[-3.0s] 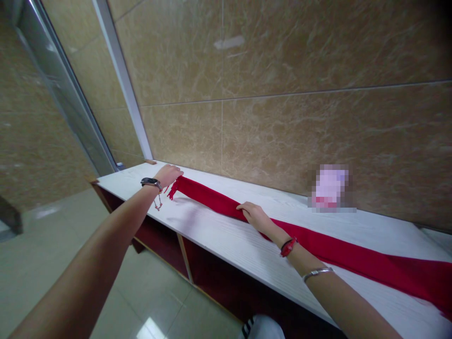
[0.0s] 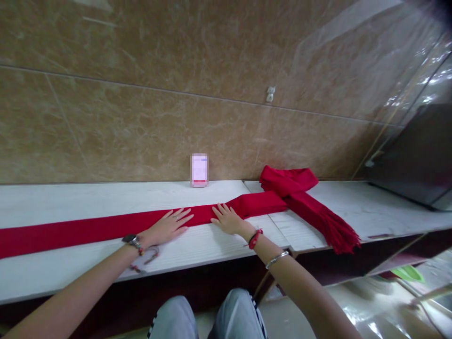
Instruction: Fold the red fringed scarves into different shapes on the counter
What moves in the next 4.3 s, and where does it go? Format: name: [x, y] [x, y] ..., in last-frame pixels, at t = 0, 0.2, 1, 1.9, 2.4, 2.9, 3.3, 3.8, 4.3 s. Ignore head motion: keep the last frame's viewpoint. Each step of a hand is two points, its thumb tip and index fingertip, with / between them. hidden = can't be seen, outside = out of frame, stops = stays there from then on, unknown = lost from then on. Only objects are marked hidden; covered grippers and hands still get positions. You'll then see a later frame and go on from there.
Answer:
red fringed scarf: [150, 221] [150, 221] [150, 221] [180, 210] [161, 216] [169, 219] [195, 214] [226, 207] [230, 206]
left hand: [188, 226]/[194, 215] [186, 229]/[193, 217] [218, 223]/[223, 212] [193, 219]/[208, 215] [196, 216]/[199, 217] [194, 217]/[207, 197] [227, 198]/[237, 177] [256, 203]/[261, 190] [253, 197]/[264, 184]
right hand: [214, 221]/[213, 210] [227, 217]/[228, 206] [257, 201]/[251, 197] [222, 223]/[218, 216] [205, 214]/[205, 215] [215, 201]/[209, 193] [254, 175]/[249, 159] [284, 201]/[272, 190] [283, 188]/[271, 179]

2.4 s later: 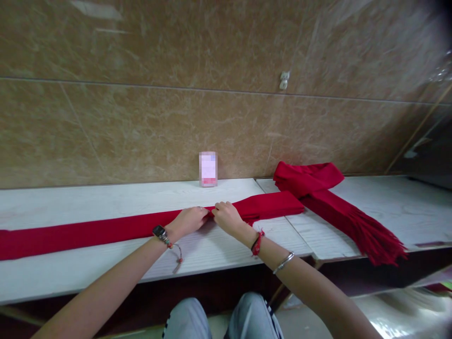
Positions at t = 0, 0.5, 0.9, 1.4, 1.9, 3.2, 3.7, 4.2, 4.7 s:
red fringed scarf: [166, 220] [173, 224] [201, 219] [234, 211] [239, 211] [229, 210] [226, 207] [231, 203] [226, 203]
left hand: [205, 218]/[208, 218] [204, 218]/[216, 197] [237, 198]/[248, 175] [270, 204]/[275, 189] [266, 196]/[278, 182] [271, 198]/[271, 197] [267, 209]/[270, 198] [265, 206]/[267, 203] [256, 208]/[273, 209]
right hand: [215, 215]/[215, 216] [225, 201]/[218, 193] [267, 173]/[261, 155] [303, 201]/[288, 189] [301, 186]/[287, 176] [282, 195]/[275, 186] [284, 199]/[277, 192] [294, 205]/[282, 201] [298, 209]/[285, 203]

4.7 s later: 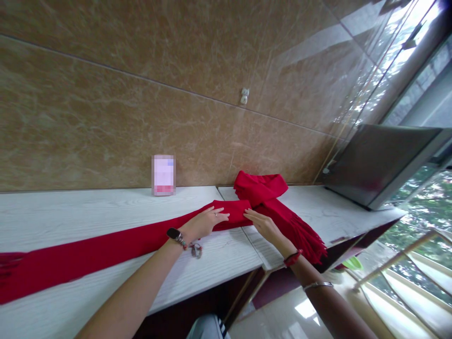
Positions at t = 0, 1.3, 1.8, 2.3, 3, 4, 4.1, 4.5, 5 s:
red fringed scarf: [164, 230] [163, 230] [163, 229] [162, 224] [161, 225] [176, 215] [177, 214] [172, 222] [164, 227]
left hand: [213, 222]/[231, 222] [215, 212]/[220, 216] [203, 220]/[223, 208] [198, 218]/[221, 209] [215, 224]/[218, 208] [124, 216]/[148, 210] [111, 215]/[135, 208] [27, 230]/[64, 217] [107, 233]/[124, 215]
right hand: [253, 221]/[242, 215] [248, 217]/[239, 213] [238, 207]/[235, 197] [238, 215]/[232, 210] [235, 205]/[233, 198] [222, 215]/[216, 206] [222, 215]/[217, 206] [223, 216]/[217, 209] [168, 230]/[165, 216]

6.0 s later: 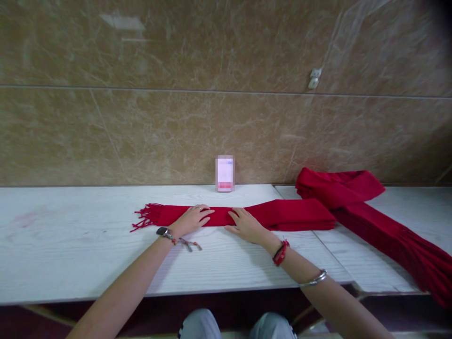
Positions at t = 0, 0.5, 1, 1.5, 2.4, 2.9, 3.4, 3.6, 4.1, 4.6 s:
red fringed scarf: [237, 216] [238, 215] [238, 216] [238, 216] [235, 215] [240, 196] [288, 207] [297, 206] [295, 209] [294, 211]
left hand: [209, 218]/[214, 213] [209, 220]/[218, 215] [209, 222]/[213, 212] [212, 231]/[218, 216] [219, 228]/[220, 213] [230, 210]/[234, 203] [288, 197]/[277, 174] [285, 206]/[295, 184] [290, 208]/[299, 193] [287, 215]/[295, 202]
right hand: [225, 227]/[227, 214] [226, 222]/[227, 214] [227, 231]/[223, 217] [243, 225]/[226, 215] [234, 217]/[231, 215] [247, 190]/[242, 192] [301, 180]/[285, 161] [326, 192]/[308, 170] [332, 206]/[310, 193] [331, 213]/[310, 198]

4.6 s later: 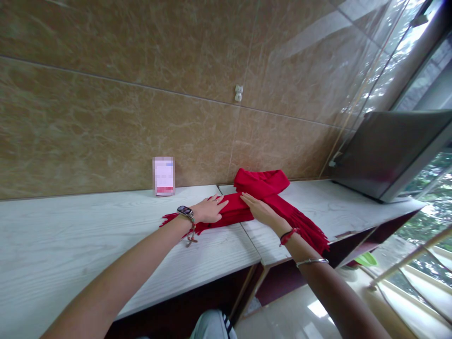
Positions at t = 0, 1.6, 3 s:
red fringed scarf: [227, 210] [230, 209] [209, 212]
left hand: [219, 215]/[228, 202] [227, 210]/[231, 202] [195, 231]/[198, 212]
right hand: [254, 208]/[239, 197] [239, 192]/[237, 191] [223, 200]/[217, 196]

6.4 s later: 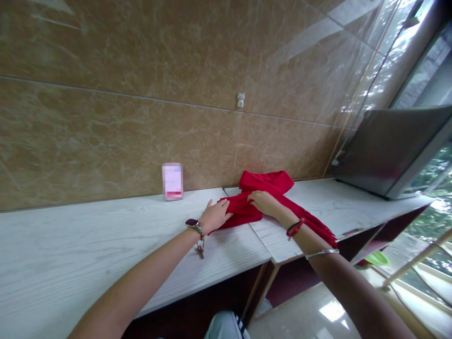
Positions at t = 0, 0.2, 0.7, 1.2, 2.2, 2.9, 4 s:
red fringed scarf: [237, 209] [240, 208] [240, 209] [239, 211] [140, 237] [143, 234] [147, 236]
left hand: [231, 213]/[232, 203] [231, 214]/[231, 204] [232, 217]/[229, 206] [230, 219]/[226, 196] [111, 243]/[124, 221] [161, 240]/[167, 241] [154, 249]/[160, 249]
right hand: [252, 201]/[249, 203] [262, 195]/[256, 194] [257, 192]/[252, 192] [250, 202]/[240, 201] [204, 231]/[199, 231] [213, 230]/[201, 230] [212, 242]/[203, 246]

